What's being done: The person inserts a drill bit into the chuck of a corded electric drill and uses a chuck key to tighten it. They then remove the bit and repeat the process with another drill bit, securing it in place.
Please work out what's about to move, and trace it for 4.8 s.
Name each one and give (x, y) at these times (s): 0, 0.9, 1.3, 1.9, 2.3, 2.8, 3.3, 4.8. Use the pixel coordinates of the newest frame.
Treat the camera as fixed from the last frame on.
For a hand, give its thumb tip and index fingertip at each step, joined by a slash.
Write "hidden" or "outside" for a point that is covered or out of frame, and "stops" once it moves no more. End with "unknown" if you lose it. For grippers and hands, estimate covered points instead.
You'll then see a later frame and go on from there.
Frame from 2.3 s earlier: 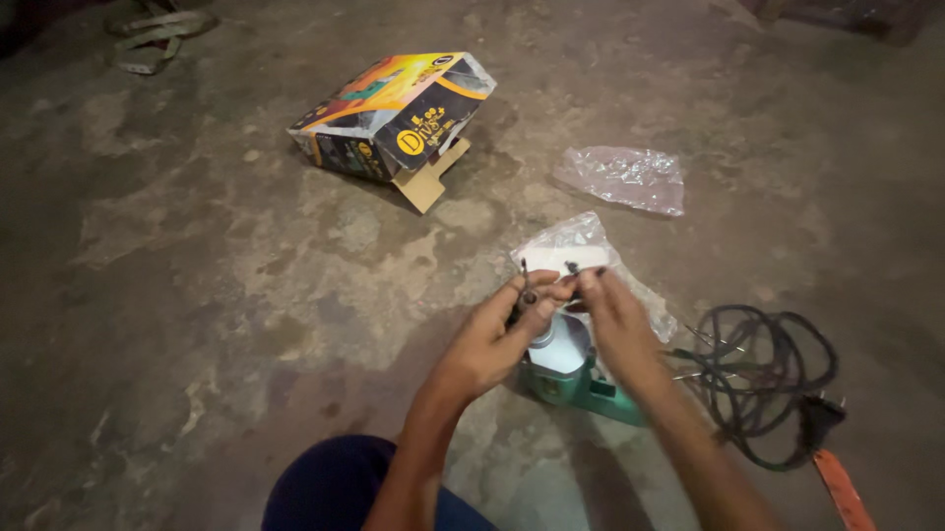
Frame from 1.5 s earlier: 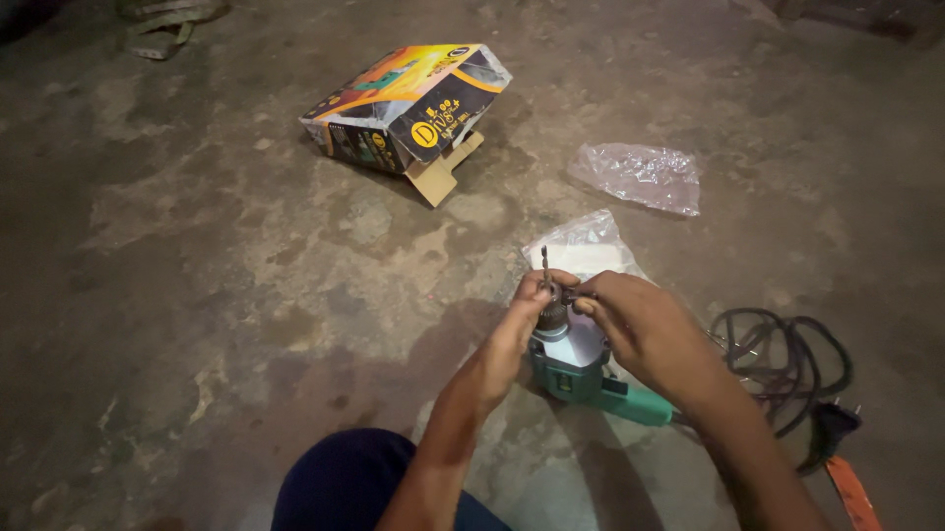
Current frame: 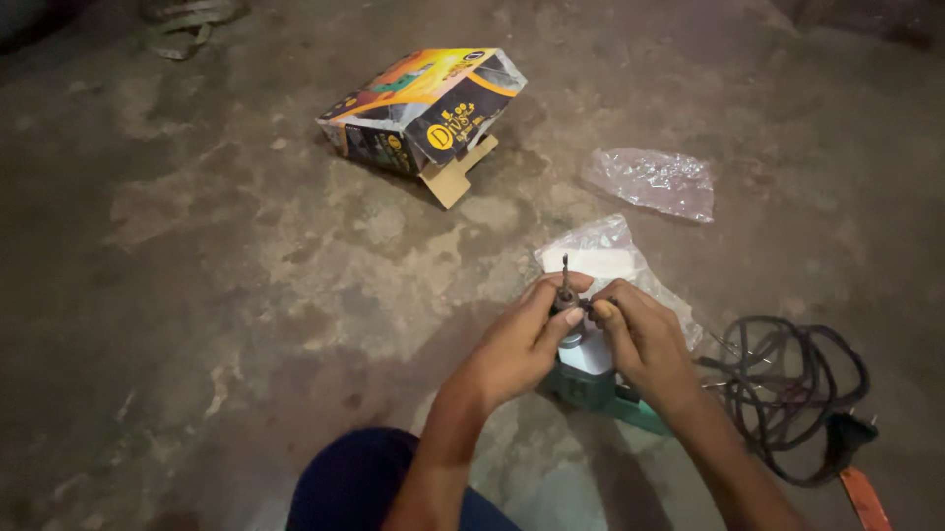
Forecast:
black T-handle chuck key: (594, 304) (594, 286) (606, 293) (612, 287) (606, 289) (590, 307) (590, 304) (587, 276)
left hand: (572, 313)/(580, 287) (575, 317)/(584, 296) (586, 311)/(557, 293) (569, 305)/(578, 282) (575, 303)/(563, 277) stops
right hand: (598, 304)/(598, 309) (607, 287)/(578, 302) (607, 297)/(600, 317) (618, 292)/(603, 305) (612, 291)/(601, 304) (604, 303)/(598, 304) (595, 308)/(594, 309) (591, 288)/(580, 258)

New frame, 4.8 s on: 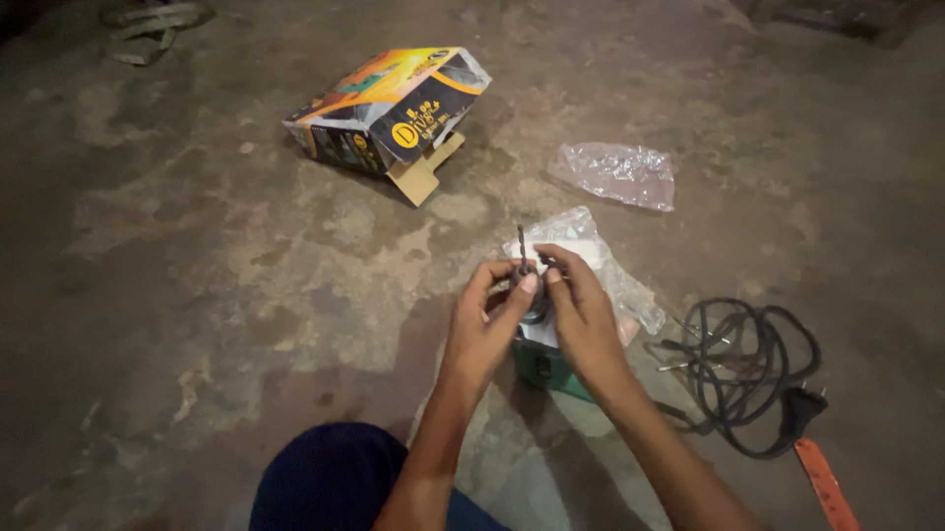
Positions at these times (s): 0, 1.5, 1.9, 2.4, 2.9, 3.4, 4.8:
green corded electric drill: (542, 354) (538, 343) (538, 342) (538, 360) (533, 332) (546, 376) (538, 339)
left hand: (530, 283)/(525, 267) (655, 367)/(633, 310) (748, 343)/(717, 286) (790, 347)/(755, 283) (643, 363)/(613, 296) (552, 329)/(541, 292) (523, 287)/(508, 269)
right hand: (552, 273)/(542, 246) (507, 306)/(534, 272) (509, 301)/(537, 272) (509, 310)/(538, 282) (508, 322)/(521, 287) (538, 346)/(549, 293) (589, 399)/(581, 331)

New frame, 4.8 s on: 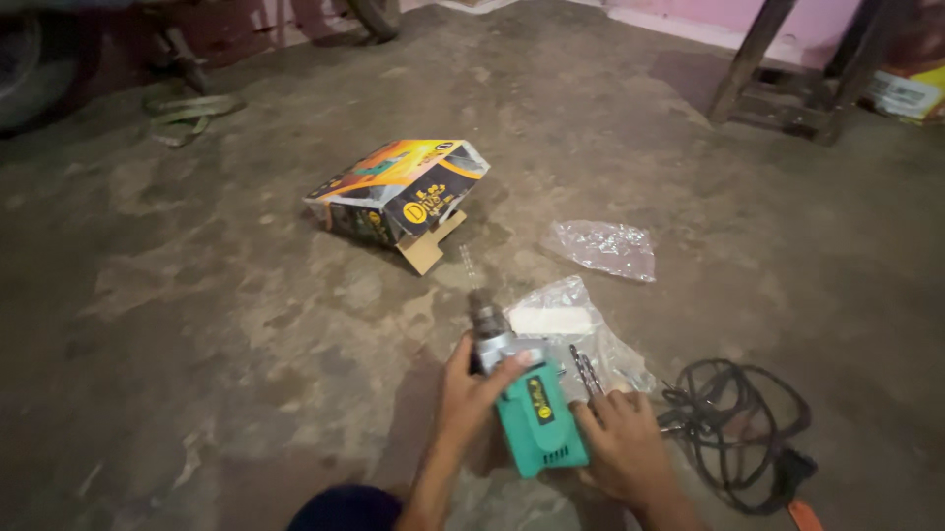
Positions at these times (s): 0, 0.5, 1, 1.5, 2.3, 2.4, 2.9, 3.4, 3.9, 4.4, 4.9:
green corded electric drill: (532, 406) (541, 333) (694, 287) (706, 304) (619, 306) (613, 311) (559, 345) (528, 352) (528, 360) stops
left hand: (517, 356)/(504, 339) (412, 331)/(468, 323) (436, 340)/(483, 338) (474, 358)/(505, 359) (500, 372)/(520, 371) (500, 371)/(519, 373) (495, 375)/(516, 371) (504, 407)/(518, 363) (507, 413)/(523, 367) (503, 414)/(520, 372) (501, 420)/(517, 368)
right hand: (582, 468)/(572, 399) (547, 420)/(569, 380) (731, 368)/(698, 361) (670, 374)/(659, 353) (598, 389)/(624, 331) (591, 387)/(614, 341) (573, 405)/(604, 366) (574, 421)/(579, 368) (570, 428)/(586, 390) stops

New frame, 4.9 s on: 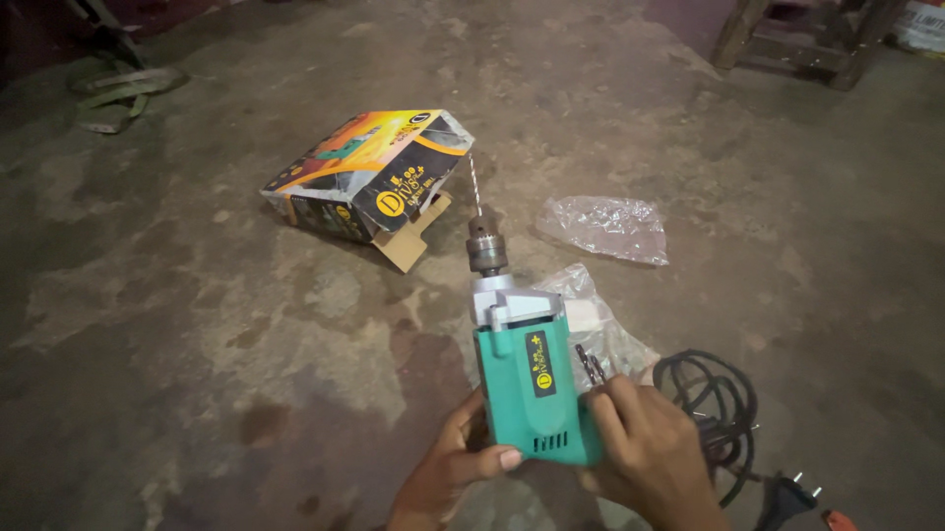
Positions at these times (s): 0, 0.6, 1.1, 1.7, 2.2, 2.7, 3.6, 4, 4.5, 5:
green corded electric drill: (530, 381) (531, 377) (530, 376) (524, 380) (524, 376) (526, 380) (492, 406) (498, 410) (496, 422) (508, 435)
left hand: (509, 459)/(520, 381) (510, 455)/(522, 382) (513, 461)/(518, 387) (511, 464)/(518, 390) (505, 460)/(513, 387) (504, 462)/(511, 382) (504, 429)/(510, 399) (511, 428)/(498, 374) (516, 416)/(494, 375) (529, 451)/(504, 381)
right hand: (587, 458)/(598, 407) (595, 450)/(607, 399) (605, 444)/(606, 384) (600, 439)/(610, 395) (594, 444)/(600, 394) (592, 447)/(591, 388) (577, 454)/(561, 389) (548, 475)/(543, 421) (538, 493)/(543, 437) (537, 495)/(545, 438)

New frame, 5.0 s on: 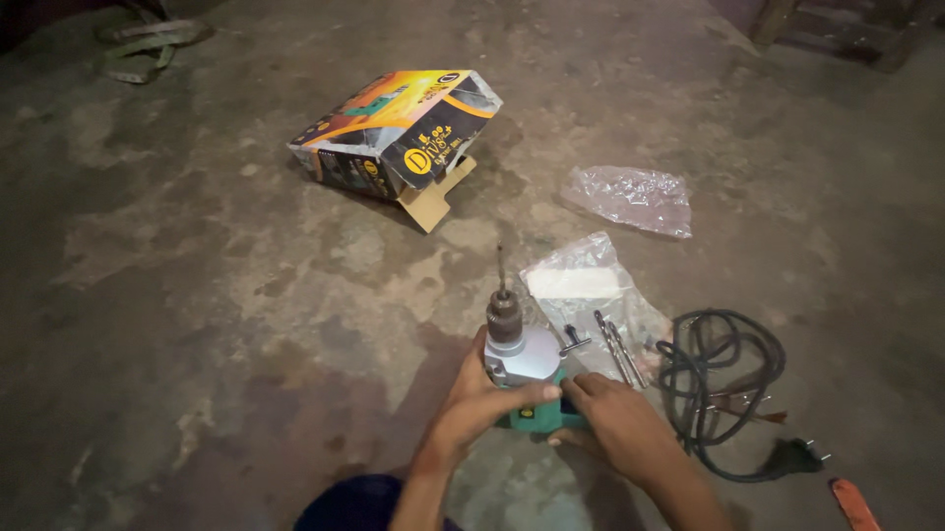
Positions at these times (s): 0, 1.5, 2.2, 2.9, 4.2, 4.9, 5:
green corded electric drill: (529, 383) (540, 406) stops
black T-handle chuck key: (574, 341) (574, 341) (576, 343) (580, 367) (587, 372) stops
left hand: (552, 394)/(529, 332) (494, 334)/(525, 346) (532, 342)/(538, 318) (511, 327)/(530, 315) (512, 338)/(528, 333) stops
right hand: (553, 441)/(563, 390) (560, 460)/(551, 391) (590, 384)/(576, 351) (581, 373)/(589, 367) (600, 422)/(599, 431) (595, 424)/(582, 413) (592, 422)/(588, 419)

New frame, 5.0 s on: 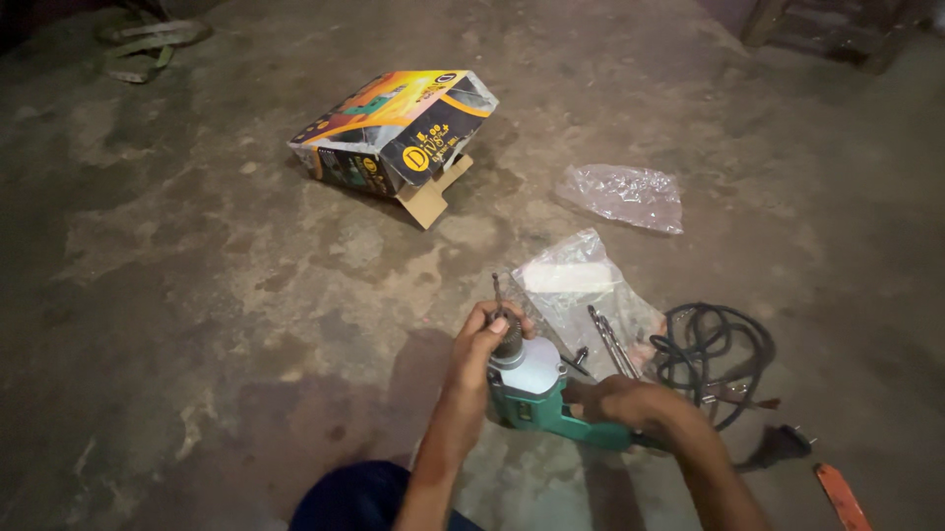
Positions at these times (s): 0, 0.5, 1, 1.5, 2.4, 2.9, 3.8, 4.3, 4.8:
black T-handle chuck key: (577, 361) (577, 361) (577, 361) (581, 356) (601, 297) (549, 332) stops
right hand: (582, 410)/(579, 408) (573, 412)/(566, 395) (579, 413)/(572, 402) (599, 350)/(603, 357) (596, 309)/(584, 312) (547, 344)/(539, 350) (542, 350)/(546, 346) (532, 346)/(534, 342) (536, 345)/(534, 341)

